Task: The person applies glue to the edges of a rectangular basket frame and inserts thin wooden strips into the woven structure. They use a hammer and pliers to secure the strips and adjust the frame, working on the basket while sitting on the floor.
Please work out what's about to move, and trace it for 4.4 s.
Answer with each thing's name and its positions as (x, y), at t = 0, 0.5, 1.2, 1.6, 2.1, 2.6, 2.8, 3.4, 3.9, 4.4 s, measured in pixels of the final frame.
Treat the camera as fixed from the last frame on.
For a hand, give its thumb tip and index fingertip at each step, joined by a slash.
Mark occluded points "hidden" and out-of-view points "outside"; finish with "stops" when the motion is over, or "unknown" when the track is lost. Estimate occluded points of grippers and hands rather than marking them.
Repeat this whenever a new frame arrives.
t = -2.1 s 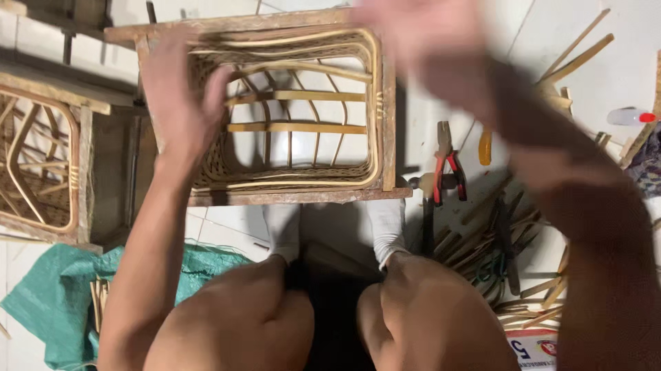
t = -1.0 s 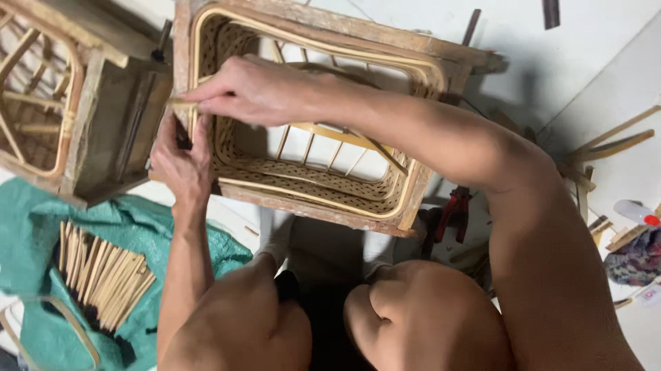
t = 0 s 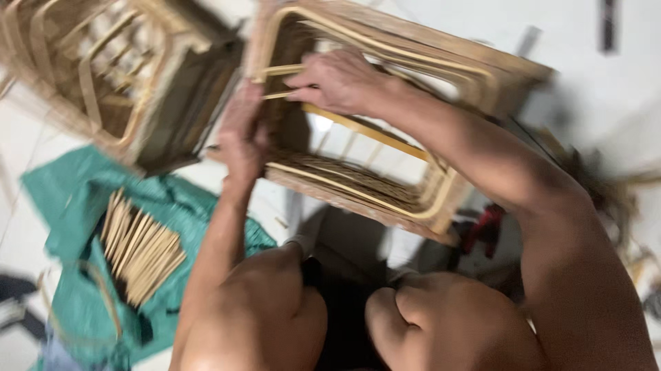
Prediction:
woven basket in wooden frame: (370, 115) (377, 108) (370, 107) (380, 109) (379, 109) (378, 105) (384, 106) (385, 103) (375, 104) (388, 117)
dark-handled hammer: hidden hidden (485, 252) (511, 249) (588, 238) (557, 198) (585, 198) (535, 206) (508, 215) (502, 271)
thin bamboo strip: (356, 103) (386, 79) stops
left hand: (260, 109)/(258, 84) (386, 226)/(390, 184) (391, 216)/(402, 179) (391, 219)/(396, 186) (391, 218)/(392, 187) (391, 214)/(390, 187) (392, 214)/(392, 187) (389, 212)/(392, 186) (388, 214)/(405, 192) (347, 160)/(340, 131)
right hand: (302, 99)/(296, 82) (457, 178)/(510, 149) (458, 250)/(476, 254) (497, 342)/(505, 334) (490, 218)/(503, 202) (489, 194)/(500, 179) (488, 192)/(496, 170) (522, 221)/(531, 205) (503, 227)/(500, 213) (488, 268)/(492, 262)

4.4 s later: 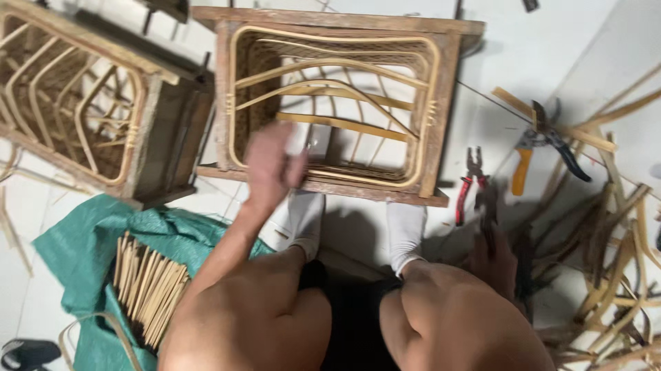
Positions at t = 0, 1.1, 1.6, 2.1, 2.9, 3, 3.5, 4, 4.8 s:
woven basket in wooden frame: (330, 106) (296, 91) (312, 94) (335, 98) (321, 95) (320, 96) (323, 95) (326, 94) (328, 92)
dark-handled hammer: (490, 229) (451, 226) stops
thin bamboo strip: hidden (598, 190) (624, 242) (504, 167) (321, 52) (323, 58) (375, 123) (317, 105) (324, 96)
left hand: (306, 155)/(290, 128) (217, 133)/(209, 126) (235, 123)/(211, 111) (242, 125)/(217, 109) (239, 118)/(213, 104) (238, 120)/(213, 104) (236, 123)/(211, 101) (236, 131)/(218, 108) (240, 132)/(197, 106)
right hand: (475, 229)/(478, 224) (534, 192)/(540, 198) (654, 269)/outside (563, 65)/(566, 51) (198, 80)/(199, 78) (215, 95)/(204, 92) (248, 100)/(237, 94) (246, 115)/(240, 111) (285, 105)/(272, 79)

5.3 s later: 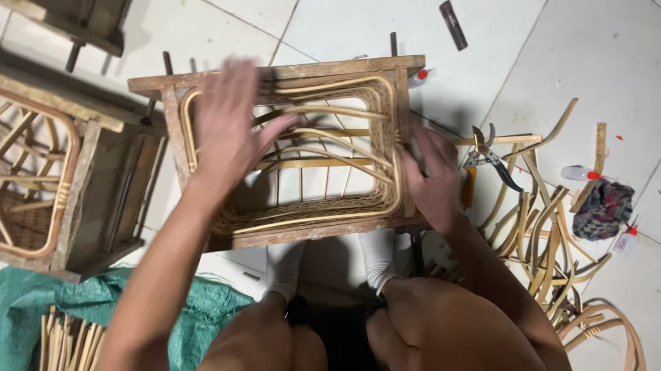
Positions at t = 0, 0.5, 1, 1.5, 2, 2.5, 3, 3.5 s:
woven basket in wooden frame: (294, 155) (299, 151) (271, 146) (290, 155) (286, 155) stops
red-handled pliers: (426, 210) (426, 210) (430, 196) (461, 194) (403, 139) (372, 133) (375, 130) (376, 128)
left hand: (295, 125)/(249, 62) (353, 94)/(315, 78) (358, 88)/(318, 70) (378, 86)/(345, 56) (377, 88)/(344, 63) stops
right hand: (404, 154)/(414, 126) (470, 181)/(475, 168) (424, 210)/(446, 196) (453, 196)/(456, 198) (397, 166)/(393, 130) (367, 150)/(360, 130) (366, 140)/(363, 127) (369, 138)/(362, 132)

